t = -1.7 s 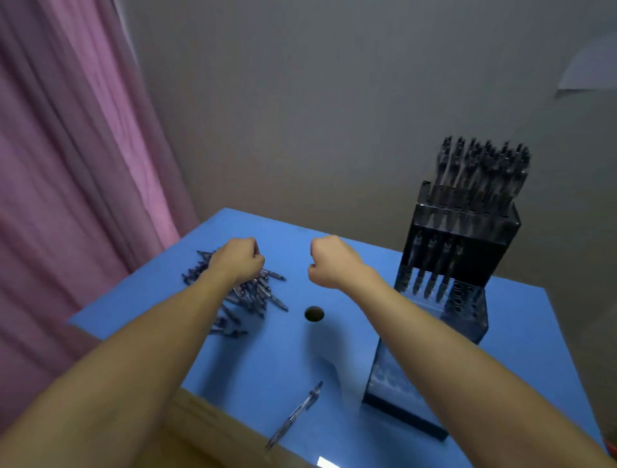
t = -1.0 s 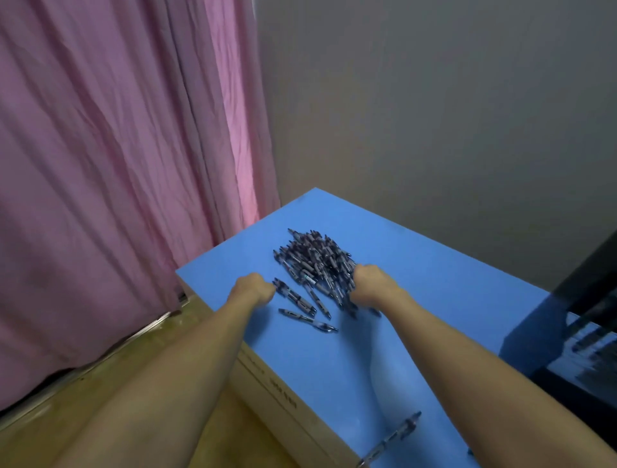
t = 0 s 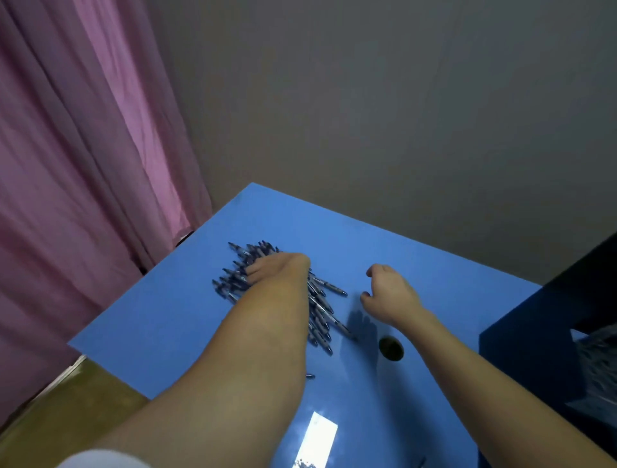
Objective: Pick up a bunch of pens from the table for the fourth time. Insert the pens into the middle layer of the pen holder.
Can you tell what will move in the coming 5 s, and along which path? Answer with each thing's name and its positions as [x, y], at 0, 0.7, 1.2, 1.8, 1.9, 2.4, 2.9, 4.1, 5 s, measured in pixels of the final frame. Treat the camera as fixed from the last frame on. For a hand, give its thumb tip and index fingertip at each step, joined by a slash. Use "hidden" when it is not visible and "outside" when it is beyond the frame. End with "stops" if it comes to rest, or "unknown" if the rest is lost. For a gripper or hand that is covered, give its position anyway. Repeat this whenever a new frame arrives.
bunch of black pens: [280, 275] [278, 269] [275, 266] [263, 236] [263, 232] [286, 229] [365, 235] outside outside
black gel pen: hidden hidden hidden hidden hidden hidden [375, 300] outside outside
left hand: [299, 270]/[276, 276] [281, 265]/[272, 269] [281, 270]/[276, 272] [282, 245]/[271, 234] [282, 245]/[271, 234] [297, 244]/[290, 242] [367, 252]/[358, 250] outside outside
right hand: [367, 290]/[371, 273] [356, 280]/[356, 264] [360, 292]/[358, 275] [359, 293]/[355, 276] [358, 294]/[355, 278] [362, 280]/[364, 264] [439, 300]/[442, 279] outside outside

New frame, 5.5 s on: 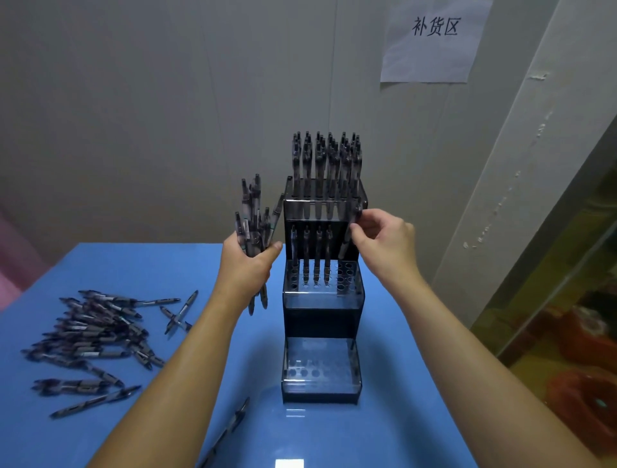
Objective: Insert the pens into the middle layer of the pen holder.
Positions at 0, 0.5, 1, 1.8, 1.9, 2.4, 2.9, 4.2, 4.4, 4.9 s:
bunch of black pens: [255, 236] [257, 238] [260, 242] [286, 242] [287, 241] [259, 253] [263, 254] [281, 284] [282, 279] [263, 271]
black gel pen: [349, 236] [343, 241] [341, 253] [341, 253] [341, 253] [341, 253] [341, 253] hidden hidden hidden
black gel pen: hidden hidden hidden [309, 240] [314, 235] [365, 227] [356, 244] hidden hidden hidden
black gel pen: hidden hidden hidden hidden hidden hidden hidden [297, 261] [298, 256] [279, 250]
left hand: [277, 242]/[266, 247] [279, 244]/[269, 247] [282, 247]/[273, 250] [310, 257]/[299, 256] [310, 256]/[299, 255] [282, 257]/[271, 268] [284, 261]/[271, 270] [295, 299]/[283, 299] [294, 296]/[281, 297] [278, 288]/[273, 286]
right hand: [356, 224]/[351, 219] [345, 235]/[345, 229] [346, 256]/[353, 260] [317, 233]/[321, 227] [323, 225]/[326, 220] [374, 210]/[376, 211] [362, 226]/[361, 229] [310, 255]/[302, 236] [307, 251]/[300, 234] [293, 239]/[287, 232]

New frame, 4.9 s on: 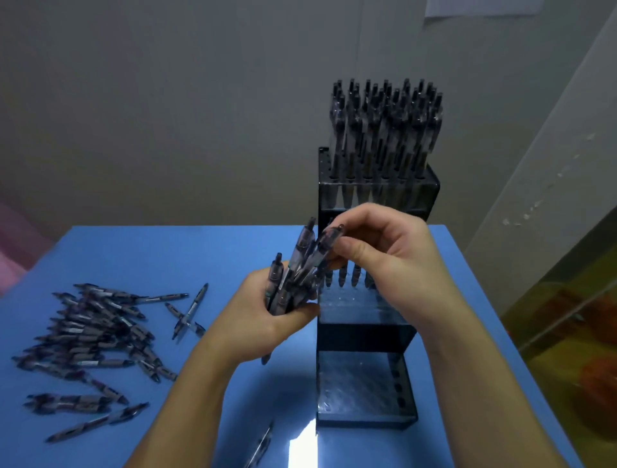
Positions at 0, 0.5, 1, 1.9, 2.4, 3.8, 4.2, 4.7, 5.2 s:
bunch of black pens: [291, 282] [296, 292] [289, 292] [259, 268] [259, 268] [289, 280] [262, 270] stops
black gel pen: [316, 257] [321, 265] [312, 267] [346, 240] [333, 253] [330, 263] stops
black gel pen: hidden hidden hidden hidden hidden [302, 228] [374, 171] [355, 244] [348, 251]
left hand: [312, 302]/[307, 304] [323, 318]/[306, 322] [317, 316]/[299, 321] [282, 286]/[269, 289] [285, 285]/[269, 286] [308, 301]/[293, 300] [285, 281]/[274, 285] [285, 276]/[276, 276] [287, 275]/[279, 275]
right hand: [335, 242]/[329, 233] [336, 256]/[330, 243] [317, 260]/[325, 242] [342, 215]/[359, 218] [326, 222]/[342, 244] [296, 213]/[306, 209] [388, 148]/[396, 144] [350, 218]/[358, 223] [348, 227]/[357, 261]

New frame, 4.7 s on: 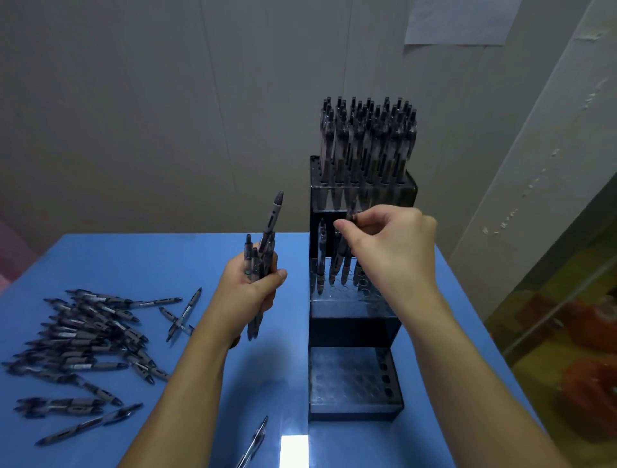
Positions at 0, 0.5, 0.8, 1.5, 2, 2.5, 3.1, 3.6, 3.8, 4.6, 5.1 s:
bunch of black pens: [259, 265] [261, 263] [262, 265] [273, 259] [270, 257] [275, 264] [254, 261] [257, 260] [258, 260] [264, 257] [271, 256]
black gel pen: [344, 241] [338, 249] [335, 256] hidden hidden hidden [337, 257] stops
black gel pen: hidden hidden hidden hidden hidden [282, 261] [356, 230] [354, 242] [353, 247] [352, 257] hidden
left hand: [280, 273]/[271, 272] [282, 272]/[274, 271] [282, 274]/[275, 272] [289, 277]/[293, 271] [280, 278]/[289, 267] [294, 271]/[291, 275] [277, 248]/[268, 274] [279, 247]/[272, 270] [280, 247]/[274, 270] [290, 250]/[279, 268] [284, 274]/[297, 261]
right hand: [339, 217]/[347, 222] [338, 226]/[346, 256] [327, 240]/[340, 267] [268, 256]/[285, 250] [268, 269]/[267, 247] [280, 260]/[288, 249] [358, 198]/[370, 198] [357, 214]/[362, 226] [357, 217]/[362, 231] [352, 244]/[367, 255] [276, 264]/[282, 250]

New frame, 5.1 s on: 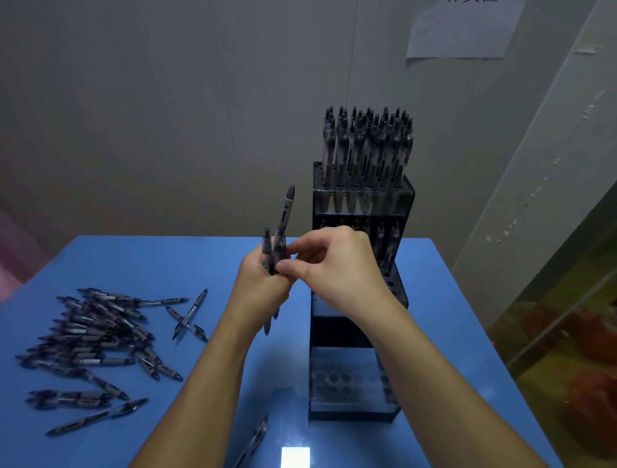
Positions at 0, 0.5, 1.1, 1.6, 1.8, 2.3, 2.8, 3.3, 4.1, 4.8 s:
bunch of black pens: [275, 256] [272, 255] [268, 260] [271, 262] [273, 263] [277, 265] [282, 264] [279, 265] [279, 266] [280, 270]
black gel pen: hidden [281, 253] [302, 234] [379, 236] [372, 249] [367, 253] [366, 252] [366, 253] [363, 258] [364, 262]
left hand: [286, 273]/[299, 261] [291, 271]/[302, 255] [299, 255]/[278, 275] [295, 252]/[282, 278] [297, 255]/[285, 279] [301, 258]/[290, 279] [305, 258]/[293, 280] [303, 257]/[292, 280] [303, 259]/[293, 280] [305, 263]/[295, 285]
right hand: [279, 262]/[284, 249] [281, 254]/[282, 253] [317, 217]/[321, 227] [394, 210]/[394, 223] [388, 219]/[389, 230] [376, 224]/[379, 236] [376, 222]/[380, 238] [376, 220]/[380, 239] [372, 237]/[381, 255] [370, 249]/[383, 269]

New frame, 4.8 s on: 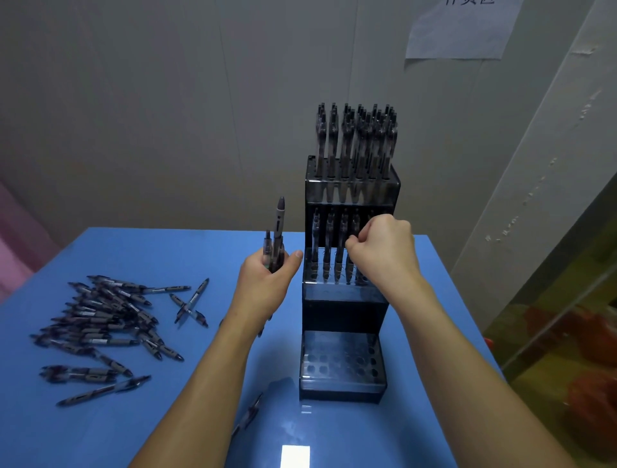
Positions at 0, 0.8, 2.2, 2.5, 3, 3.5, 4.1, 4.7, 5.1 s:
bunch of black pens: [274, 255] [277, 242] [289, 236] [286, 238] [283, 238] [282, 243] [296, 242] [283, 243] [280, 237]
black gel pen: hidden [269, 241] [387, 234] [381, 235] [372, 236] [366, 248] hidden hidden [368, 249]
black gel pen: hidden hidden [291, 219] [289, 221] [286, 221] [286, 226] [301, 228] [370, 175] [386, 219]
left hand: [297, 249]/[287, 269] [283, 256]/[284, 262] [306, 226]/[295, 259] [301, 228]/[292, 260] [299, 229]/[287, 260] [298, 234]/[287, 266] [302, 253]/[308, 251] [305, 231]/[283, 255] [301, 225]/[278, 252]
right hand: [359, 237]/[370, 255] [251, 234]/[279, 240] [396, 202]/[397, 202] [390, 204]/[391, 203] [378, 210]/[376, 225] [373, 243]/[386, 263] [288, 246]/[301, 232] [365, 194]/[358, 197] [399, 214]/[405, 207]

